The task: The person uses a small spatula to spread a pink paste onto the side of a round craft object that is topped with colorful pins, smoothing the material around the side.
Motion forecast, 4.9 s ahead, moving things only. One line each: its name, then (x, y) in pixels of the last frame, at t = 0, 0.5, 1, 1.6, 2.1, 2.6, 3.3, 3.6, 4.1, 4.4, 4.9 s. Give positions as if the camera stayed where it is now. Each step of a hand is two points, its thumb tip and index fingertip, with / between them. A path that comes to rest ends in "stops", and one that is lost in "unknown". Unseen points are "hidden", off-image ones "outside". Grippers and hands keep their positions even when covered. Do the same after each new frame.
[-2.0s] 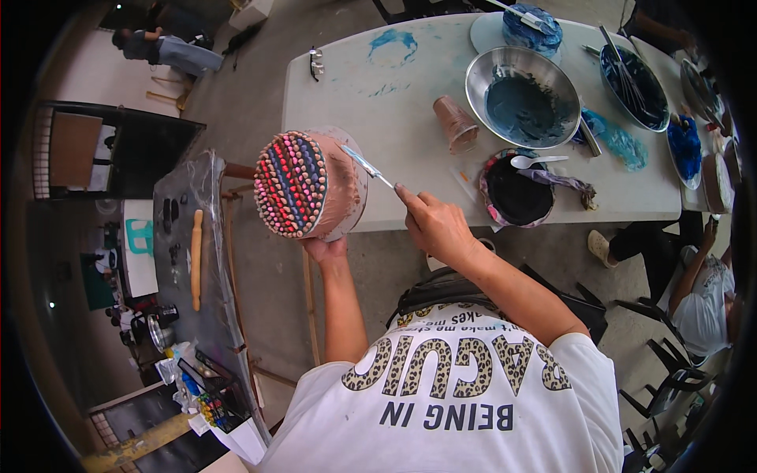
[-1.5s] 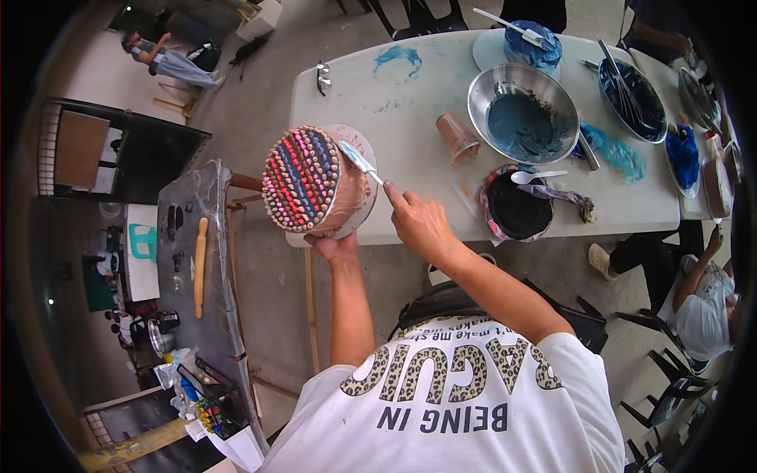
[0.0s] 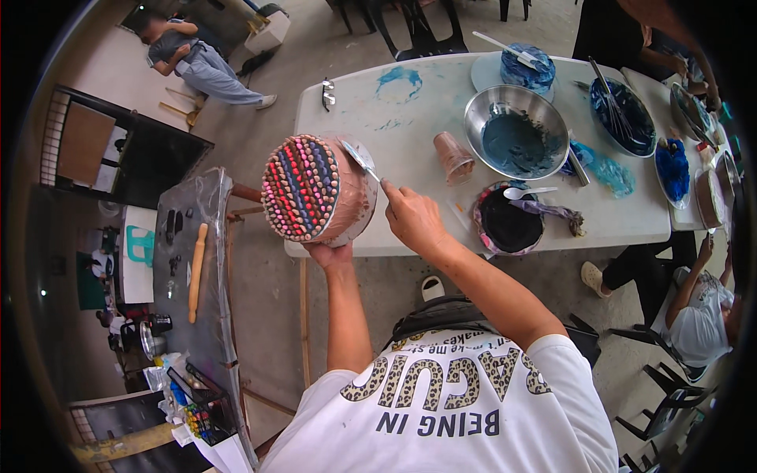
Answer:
round pink cake-like craft with colorful beaded top on a white board: (316, 189) (317, 190) (318, 194) (320, 195) (315, 191) (312, 191) (311, 193) (311, 194) (331, 226) (342, 226) (345, 229)
small spatula with pink paste: (373, 173) (376, 174) (373, 170) (381, 176) (372, 193) (371, 185) (369, 180) (389, 212) (416, 204) (413, 205) (412, 212)
right hand: (392, 206)/(385, 182) (395, 211)/(390, 185) (396, 210)/(388, 186) (401, 208)/(393, 184) (399, 234)/(390, 206) (393, 218)/(386, 192) (392, 216)/(384, 190) (418, 253)/(407, 226) (445, 240)/(433, 215) (442, 239)/(432, 217) (440, 242)/(429, 219)

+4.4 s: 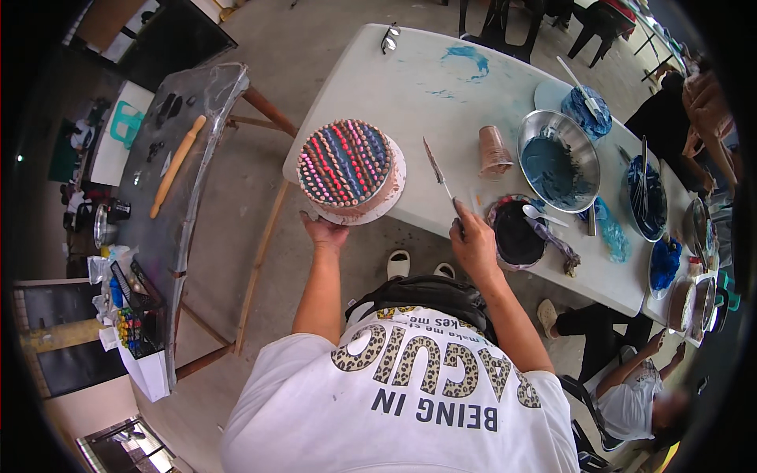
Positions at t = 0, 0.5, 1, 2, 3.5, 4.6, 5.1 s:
round pink cake-like craft with colorful beaded top on a white board: (349, 169) (352, 175) (350, 164) (354, 146) (355, 134) (343, 132) (338, 129)
small spatula with pink paste: (444, 182) (438, 188) (435, 174) (432, 157) (417, 141) (420, 156) (407, 171)
left hand: (302, 211)/(327, 193) (302, 204)/(330, 187) (300, 195)/(324, 175) (313, 169)/(343, 151) (316, 160)/(345, 141) (309, 161)/(337, 141) (304, 162)/(330, 139)
right hand: (457, 226)/(457, 202) (452, 228)/(452, 202) (445, 216)/(446, 191) (438, 197)/(440, 172) (421, 181)/(425, 155) (427, 202)/(429, 173) (418, 215)/(419, 186)

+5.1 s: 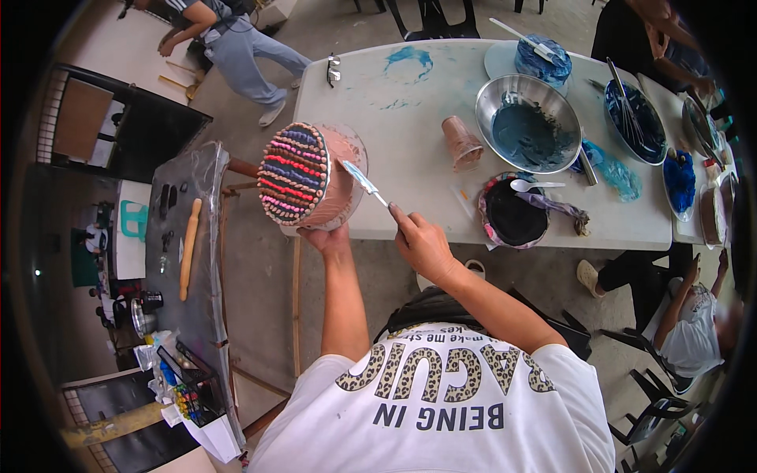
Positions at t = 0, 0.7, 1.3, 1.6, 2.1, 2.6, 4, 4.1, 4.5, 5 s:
small spatula with pink paste: (376, 194) (374, 182) (376, 183) (382, 185) (376, 180) (377, 175) (371, 178) (366, 173) (374, 198) (371, 175)
right hand: (401, 231)/(391, 204) (399, 222)/(391, 196) (397, 222)/(389, 195) (406, 231)/(398, 202) (400, 217)/(389, 189) (403, 212)/(392, 184) (399, 219)/(389, 190) (390, 209)/(380, 181) (402, 238)/(391, 209) (388, 208)/(382, 185)

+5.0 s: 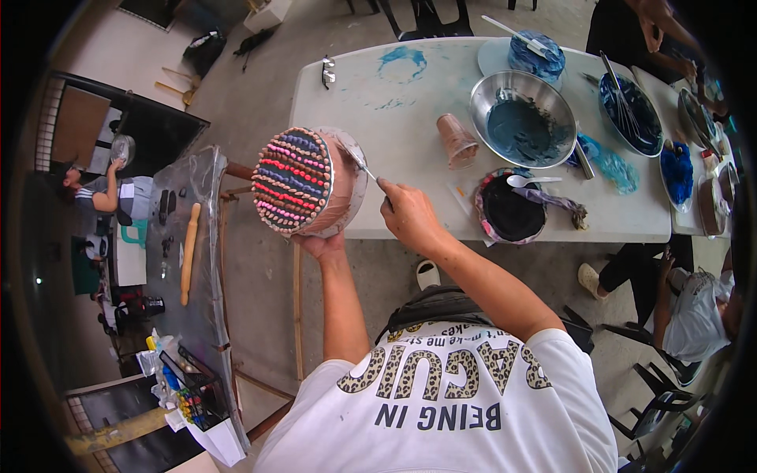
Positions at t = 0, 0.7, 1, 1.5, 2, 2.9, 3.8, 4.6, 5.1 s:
round pink cake-like craft with colorful beaded top on a white board: (307, 181) (318, 195) (334, 203) (334, 207) (332, 203) (335, 188) (325, 183) stops
small spatula with pink paste: (369, 173) (393, 192) (404, 192) (417, 188) (416, 198) (390, 183) (383, 181) stops
left hand: (282, 221)/(297, 191) (298, 234)/(307, 207) (312, 250)/(324, 228) (299, 245)/(320, 221) (298, 236)/(317, 214) (303, 220)/(324, 196) (299, 215)/(318, 193) stops
right hand: (387, 204)/(380, 182) (417, 224)/(409, 202) (426, 222)/(421, 203) (434, 214)/(426, 212) (430, 222)/(424, 210) (401, 216)/(398, 192) (398, 212)/(394, 190) (405, 221)/(397, 197) (402, 219)/(394, 192)

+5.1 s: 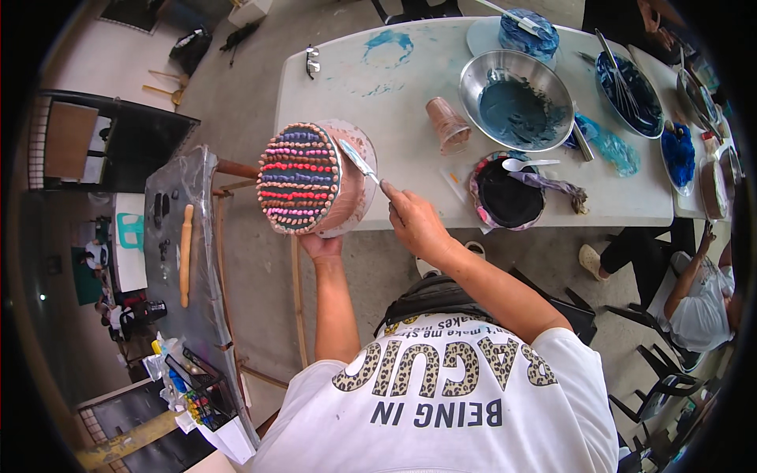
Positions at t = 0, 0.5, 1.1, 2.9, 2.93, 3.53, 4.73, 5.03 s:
round pink cake-like craft with colorful beaded top on a white board: (313, 177) (307, 169) stops
small spatula with pink paste: (371, 175) (371, 165) (378, 181) (365, 157) (364, 157) (367, 159) (366, 159) (366, 171)
left hand: (291, 210)/(309, 188) (284, 205)/(301, 180) stops
right hand: (395, 211)/(384, 183) (390, 201)/(383, 175) (400, 219)/(391, 192) (385, 193)/(376, 163) (386, 195)/(377, 166) (387, 188)/(379, 166) (386, 197)/(378, 169) (386, 209)/(378, 181)

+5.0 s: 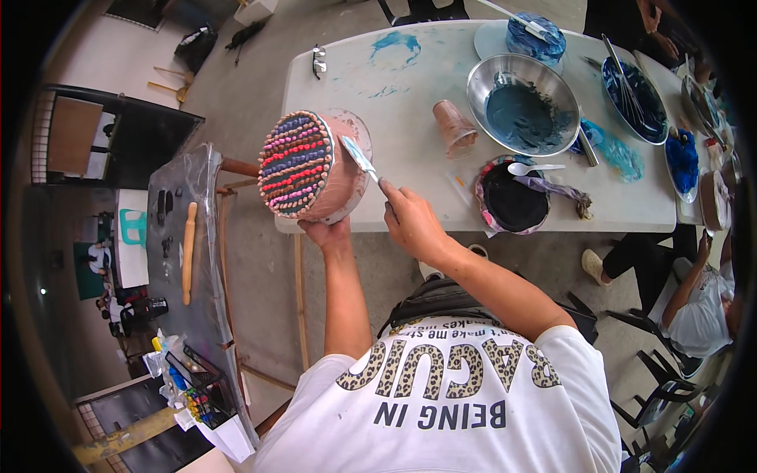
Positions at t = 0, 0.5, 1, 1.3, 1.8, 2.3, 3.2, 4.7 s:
round pink cake-like craft with colorful beaded top on a white board: (312, 166) (324, 193) (339, 201) (333, 199) (320, 197) (329, 190) (323, 187) hidden
small spatula with pink paste: (373, 174) (421, 190) (421, 195) (418, 197) (387, 186) stops
left hand: (295, 203)/(308, 177) (301, 237)/(312, 211) (307, 252)/(324, 223) unknown
right hand: (392, 211)/(384, 183) (444, 221)/(438, 200) (443, 223)/(435, 204) (440, 225)/(433, 206) (410, 221)/(405, 200) (398, 222)/(394, 200) (399, 218)/(394, 194) (397, 219)/(389, 195)

